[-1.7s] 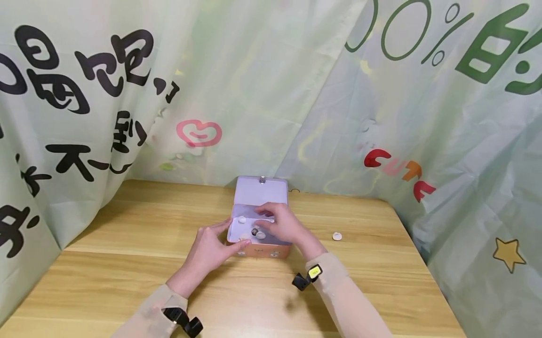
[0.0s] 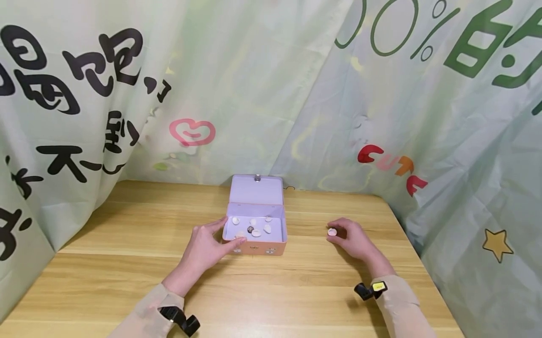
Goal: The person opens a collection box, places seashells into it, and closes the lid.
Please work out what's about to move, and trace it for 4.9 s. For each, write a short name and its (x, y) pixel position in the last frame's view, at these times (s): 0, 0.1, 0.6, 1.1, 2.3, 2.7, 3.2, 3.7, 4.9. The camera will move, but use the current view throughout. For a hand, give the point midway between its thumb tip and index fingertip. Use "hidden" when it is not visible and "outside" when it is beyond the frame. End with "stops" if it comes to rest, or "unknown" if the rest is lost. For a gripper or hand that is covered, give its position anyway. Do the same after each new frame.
small white seashell: (332, 232) (332, 233) (332, 228) (327, 221) (294, 210) (284, 208) (272, 213) (264, 217) hidden
right hand: (332, 233) (333, 234) (332, 229) (327, 221) (293, 211) (283, 211) (271, 215) (263, 220) (264, 218)

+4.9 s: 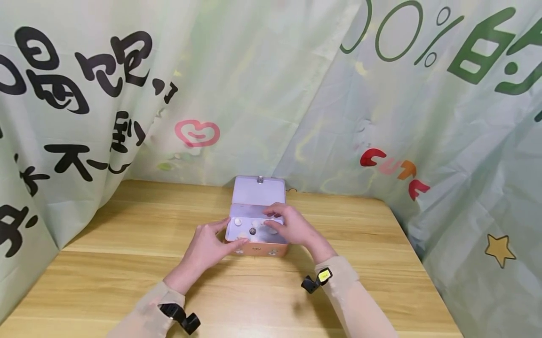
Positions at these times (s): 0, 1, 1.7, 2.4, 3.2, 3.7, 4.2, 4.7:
left hand: (242, 229) (237, 191) (240, 189) stops
right hand: (267, 220) (292, 198) (288, 197) (288, 199) (290, 194) (291, 195) (293, 197) (293, 200)

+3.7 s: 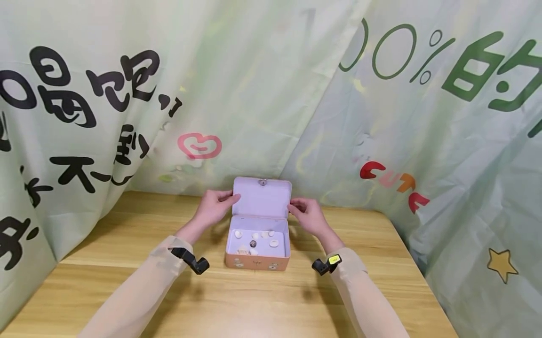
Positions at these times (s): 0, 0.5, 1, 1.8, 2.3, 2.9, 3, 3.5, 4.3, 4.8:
pink tin box with hinged lid: (259, 225) (259, 227) (259, 230) (259, 234) (259, 237) stops
left hand: (241, 194) (242, 195) (242, 197) (244, 204) (243, 207) (242, 213) (242, 214) (241, 220) (241, 233) (241, 241)
right hand: (292, 206) (293, 208) (294, 210) (295, 218) (292, 230) (270, 233) (268, 233) (265, 237) (262, 258) (263, 266)

